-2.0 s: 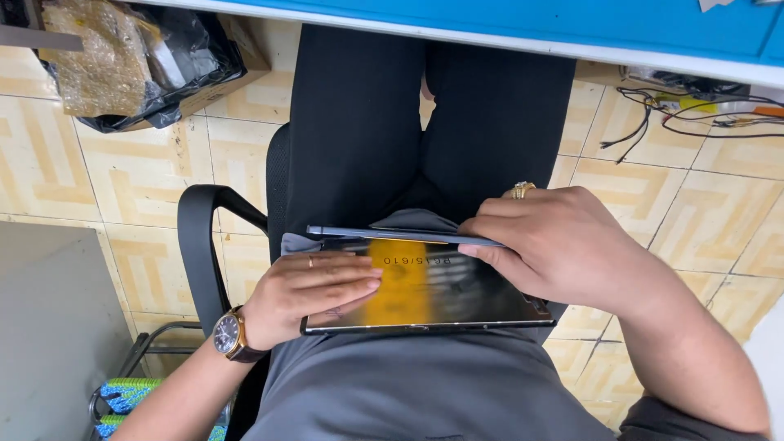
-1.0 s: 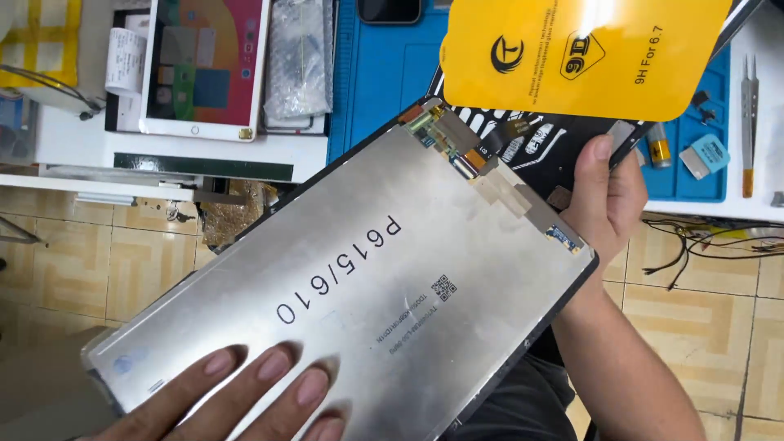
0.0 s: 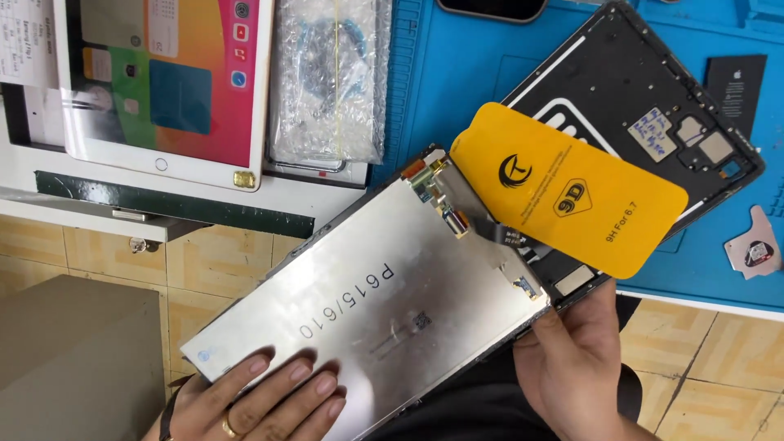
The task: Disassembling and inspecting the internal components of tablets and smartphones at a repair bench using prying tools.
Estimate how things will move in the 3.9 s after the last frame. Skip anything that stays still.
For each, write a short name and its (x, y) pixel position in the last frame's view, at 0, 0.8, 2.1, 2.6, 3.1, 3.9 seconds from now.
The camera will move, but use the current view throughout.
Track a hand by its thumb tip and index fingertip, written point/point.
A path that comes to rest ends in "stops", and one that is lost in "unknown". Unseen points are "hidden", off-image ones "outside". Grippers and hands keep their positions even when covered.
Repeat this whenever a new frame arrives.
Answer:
silver-backed tablet display panel: (374, 312) (355, 310) (345, 294) (342, 292) stops
black tablet housing: (606, 165) (554, 168) (506, 163) stops
yellow screen protector card: (570, 190) (542, 187) (507, 171) stops
left hand: (307, 402)/(342, 393) (308, 393)/(327, 382) (303, 371)/(328, 348) (298, 374)/(325, 347) stops
right hand: (538, 298)/(580, 227) (567, 281)/(530, 306) (432, 304)/(433, 224) (426, 274)/(416, 221) (437, 271)/(423, 224) (436, 304)/(417, 258)

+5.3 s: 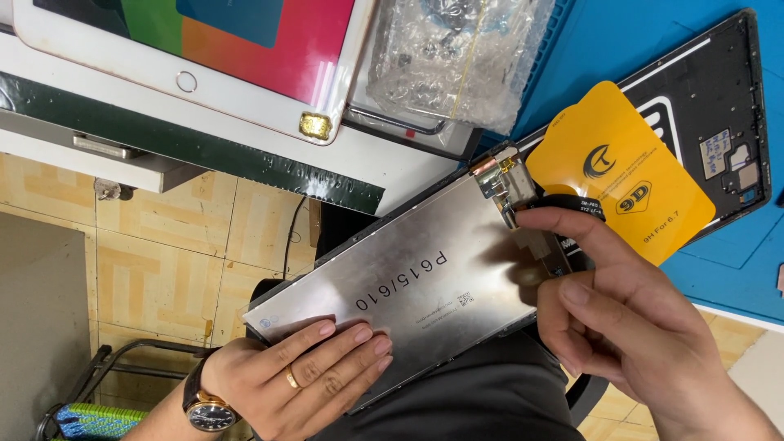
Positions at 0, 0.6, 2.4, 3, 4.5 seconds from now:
silver-backed tablet display panel: (409, 289) (407, 288) (341, 431) (525, 304) (188, 32)
yellow screen protector card: (620, 178) (620, 178) (620, 178) (620, 178) (645, 192)
right hand: (559, 277)/(514, 224) (565, 273)/(517, 218) outside (610, 422)/(608, 302) (649, 245)/(721, 171)

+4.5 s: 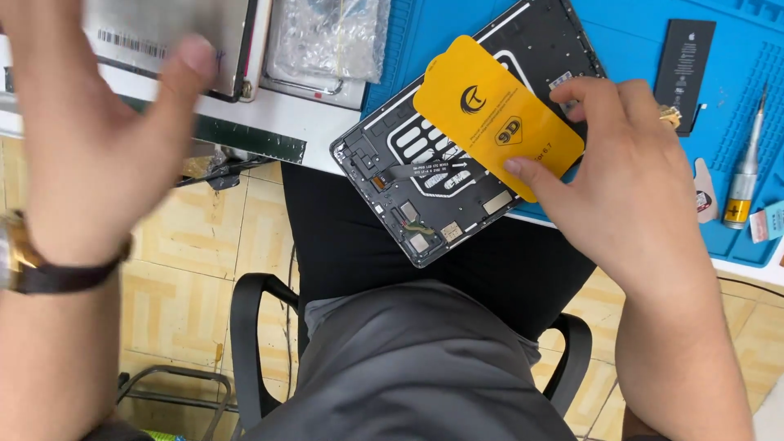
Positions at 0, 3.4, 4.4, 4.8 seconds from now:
black tablet housing: (466, 135) (466, 135) (464, 128) (419, 187)
silver and yellow screwdriver: (747, 165) (747, 165) outside outside
right hand: (522, 168)/(557, 98) outside outside outside

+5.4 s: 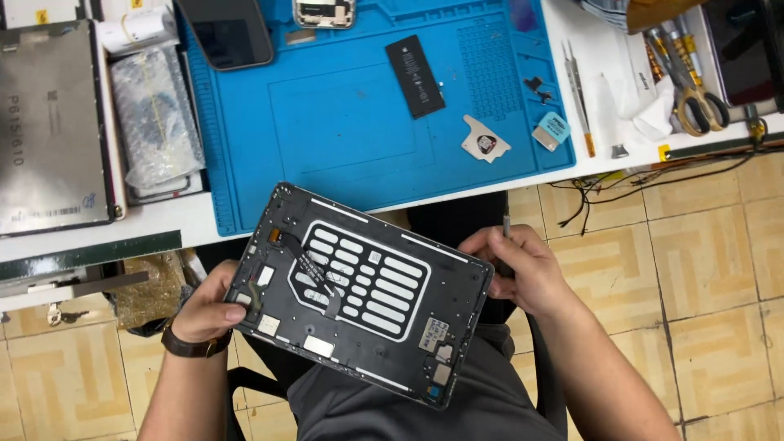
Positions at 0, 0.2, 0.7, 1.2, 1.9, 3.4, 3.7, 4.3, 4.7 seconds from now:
black tablet housing: (361, 294) (359, 248) (336, 187) stops
silver and yellow screwdriver: (506, 233) (512, 245) (484, 233) (439, 325) (501, 219) (318, 83) (303, 91) (276, 106) (307, 107)
left hand: (249, 316)/(245, 303) (224, 195)/(290, 196) (299, 250)/(318, 228) (270, 395)/(252, 339) (243, 314)/(241, 312) (253, 275)/(245, 285) (239, 265)/(231, 276) (243, 276)/(234, 289) (250, 287)/(242, 301)
right hand: (494, 232)/(461, 248) (487, 248)/(462, 248) (458, 229)/(430, 232) (444, 325)/(413, 304) (501, 219)/(475, 186) (260, 96)/(248, 83) (237, 78)/(228, 66) (224, 87)/(247, 65) (269, 103)/(263, 78)

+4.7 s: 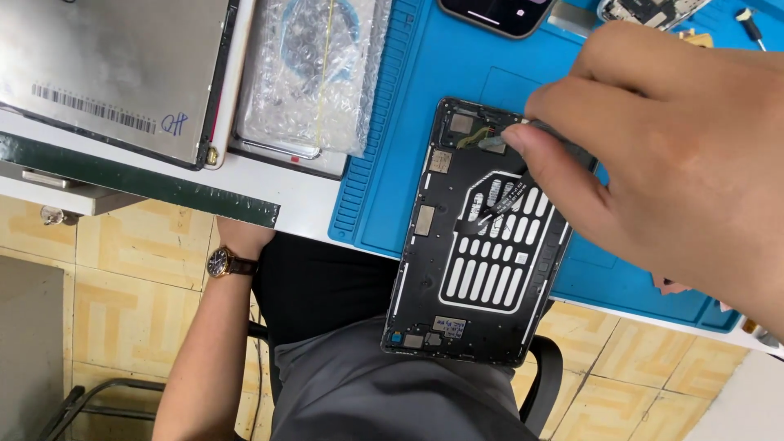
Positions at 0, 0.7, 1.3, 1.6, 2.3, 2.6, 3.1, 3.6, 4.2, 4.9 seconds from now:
silver and yellow screwdriver: (521, 132) (535, 145) (490, 156) (525, 155) (500, 214) (507, 207) (490, 210) (481, 224) (498, 213) (508, 229)
left hand: (290, 236)/(274, 245) (307, 244)/(285, 258) (362, 259)/(364, 232) (385, 181)/(396, 149) (406, 197)/(401, 201) (359, 219)/(363, 204) (390, 193)/(377, 187) (396, 173)/(388, 178) (407, 203)/(399, 210) (416, 205)/(408, 215)
right hand: (527, 150)/(535, 104) (543, 174)/(545, 136) (516, 186)/(490, 116) (523, 188)/(504, 120) (510, 230)/(508, 191) (486, 218)/(490, 196) (475, 230)/(478, 194) (496, 232)/(448, 223) (453, 253)/(448, 204) (479, 251)/(476, 218)

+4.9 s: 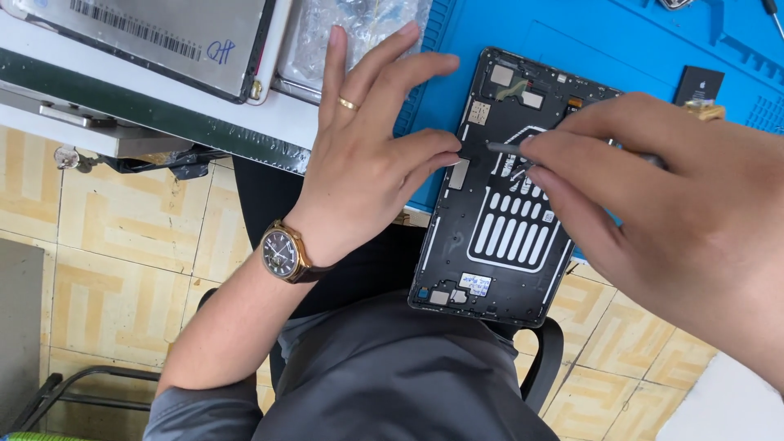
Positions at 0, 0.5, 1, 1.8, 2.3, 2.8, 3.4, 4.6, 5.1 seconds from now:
silver and yellow screwdriver: (570, 153) (699, 244) (728, 294) (727, 285) (727, 282) (720, 275) (703, 262) stops
left hand: (463, 142)/(454, 153) (481, 114)/(463, 122) (531, 54)/(492, 53) (503, 90)/(503, 66) (510, 88)/(516, 79) (510, 71)/(506, 67) (507, 64)/(493, 83) (555, 81)/(537, 87) (532, 92)/(567, 92)
right hand: (536, 178)/(535, 144) (683, 262)/(688, 231) (724, 300)/(733, 282) (727, 294)/(736, 275) (724, 287)/(736, 271) (718, 283)/(735, 267) (702, 262)/(721, 248) (703, 256)/(712, 244) (702, 261)/(718, 246)

